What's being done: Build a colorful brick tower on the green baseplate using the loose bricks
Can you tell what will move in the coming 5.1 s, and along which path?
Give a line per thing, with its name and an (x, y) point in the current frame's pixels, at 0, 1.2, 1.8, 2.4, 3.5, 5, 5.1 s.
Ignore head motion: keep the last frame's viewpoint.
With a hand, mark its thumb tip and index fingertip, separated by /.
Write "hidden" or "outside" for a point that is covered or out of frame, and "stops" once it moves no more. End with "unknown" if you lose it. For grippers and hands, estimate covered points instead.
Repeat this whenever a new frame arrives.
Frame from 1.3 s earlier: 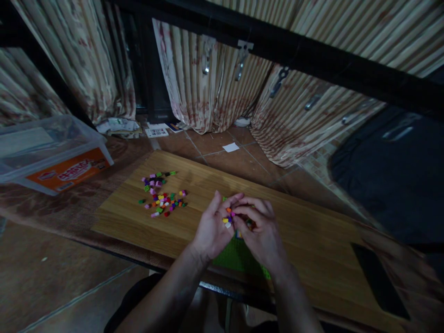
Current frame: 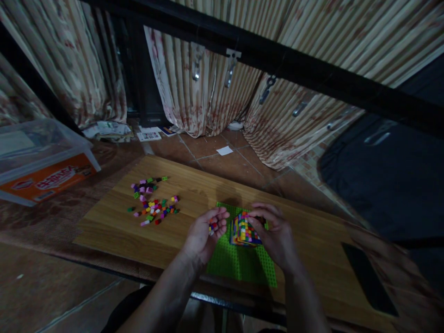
small red brick: hidden (212, 218) (224, 219) (251, 208) (243, 216) (243, 211) (246, 214)
left hand: (219, 212)/(223, 210) (215, 204)/(225, 207) (205, 195)/(231, 198) (220, 205)/(229, 208) (239, 222)/(246, 218) (245, 228)/(250, 223) (244, 228)/(249, 223)
right hand: (251, 218)/(248, 218) (247, 217)/(248, 207) (230, 223)/(222, 216) (253, 214)/(250, 211) (249, 217)/(242, 218) (245, 212)/(240, 211) (248, 209)/(241, 210)

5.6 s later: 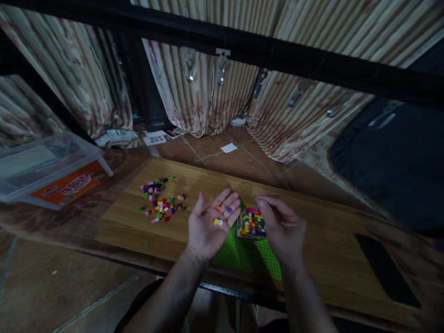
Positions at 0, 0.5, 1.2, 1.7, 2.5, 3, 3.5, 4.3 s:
small purple brick: (229, 209) (223, 213) (279, 214) (264, 218) (260, 216) (274, 218) (269, 218) (267, 218)
small white brick: (221, 222) (221, 224) (220, 231) (220, 231) (219, 231) (220, 231) hidden hidden
left hand: (205, 193)/(229, 192) (200, 191)/(230, 190) (226, 210)/(231, 208) (230, 211)/(234, 209) (227, 210)/(232, 209) (228, 210)/(232, 209) (240, 216)/(243, 217) (243, 216)/(244, 219)
right hand: (260, 203)/(255, 202) (229, 216)/(223, 211) (277, 216)/(278, 214) (266, 218)/(267, 218) (262, 216)/(265, 222) (275, 217)/(272, 225) (269, 216)/(270, 227) (266, 215)/(268, 223)

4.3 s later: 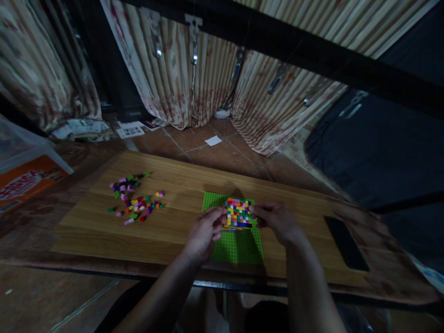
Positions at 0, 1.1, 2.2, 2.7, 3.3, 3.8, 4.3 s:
small orange brick: hidden (206, 209) (245, 206) (245, 205) hidden hidden hidden
small white brick: hidden (207, 226) hidden hidden hidden (204, 215) (231, 205)
small yellow brick: hidden (202, 225) hidden hidden hidden (200, 213) (197, 218)
left hand: (225, 209)/(227, 212) (193, 191)/(218, 193) (232, 197)/(233, 204) (233, 198)/(233, 204) (229, 194)/(229, 199) (181, 183)/(211, 180) (197, 191)/(211, 192)
right hand: (248, 207)/(251, 214) (209, 212)/(203, 213) (249, 208)/(245, 210) (246, 208)/(245, 198) (254, 204)/(251, 195) (222, 214)/(215, 212) (231, 208)/(231, 207)

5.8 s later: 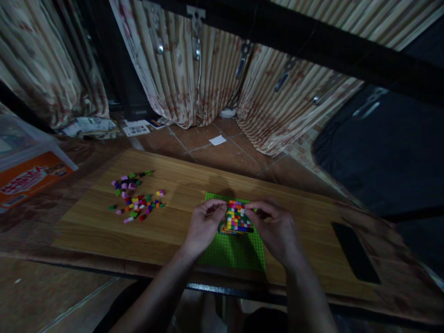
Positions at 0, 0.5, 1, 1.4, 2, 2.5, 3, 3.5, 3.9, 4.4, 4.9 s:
small yellow brick: hidden hidden hidden hidden hidden hidden hidden (203, 221) (203, 220) (225, 212) (244, 212)
left hand: (228, 207)/(230, 207) (227, 207)/(230, 209) (226, 208)/(229, 209) (227, 207)/(230, 208) (227, 205)/(230, 207) (228, 206)/(230, 207) (227, 207)/(229, 208) (199, 189)/(217, 193) (188, 188)/(217, 189) (199, 190)/(218, 191) (225, 202)/(227, 202)
right hand: (248, 211)/(244, 210) (246, 212)/(243, 214) (245, 215)/(243, 217) (244, 215)/(241, 215) (252, 210)/(247, 211) (249, 211)/(248, 211) (246, 211)/(246, 204) (257, 204)/(258, 197) (207, 225)/(202, 222) (229, 212)/(224, 210) (246, 212)/(243, 211)

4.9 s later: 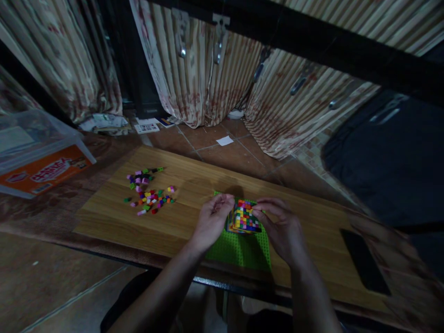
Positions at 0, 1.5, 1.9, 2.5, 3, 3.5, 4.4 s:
pile of mixed-color bricks: (153, 200) (153, 200) (147, 204) (143, 215) (138, 217) (141, 218) (149, 220)
left hand: (235, 200)/(236, 200) (193, 208)/(195, 206) (131, 226)/(131, 207) (138, 221)/(151, 209) (131, 212)/(140, 202) (155, 218)/(165, 209) (133, 207)/(133, 187)
right hand: (255, 211)/(252, 210) (220, 212)/(220, 198) (153, 213)/(162, 186) (148, 217)/(141, 204) (143, 214)/(133, 197) (160, 210)/(152, 202) (150, 187)/(145, 189)

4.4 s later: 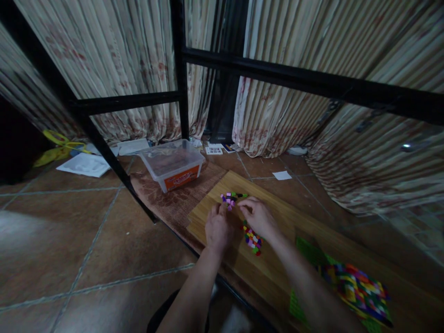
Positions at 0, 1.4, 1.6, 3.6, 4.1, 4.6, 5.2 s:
pile of mixed-color bricks: (253, 240) (253, 240) hidden (257, 236) (265, 238) (262, 234) (261, 239)
left hand: (226, 220)/(228, 204) (213, 207)/(215, 201) (209, 205)/(212, 200) unknown
right hand: (242, 208)/(236, 208) (217, 200)/(216, 203) (219, 207)/(214, 209) (256, 231)/(252, 228) (276, 230)/(265, 223) (277, 227)/(265, 223) (273, 239)/(273, 227)

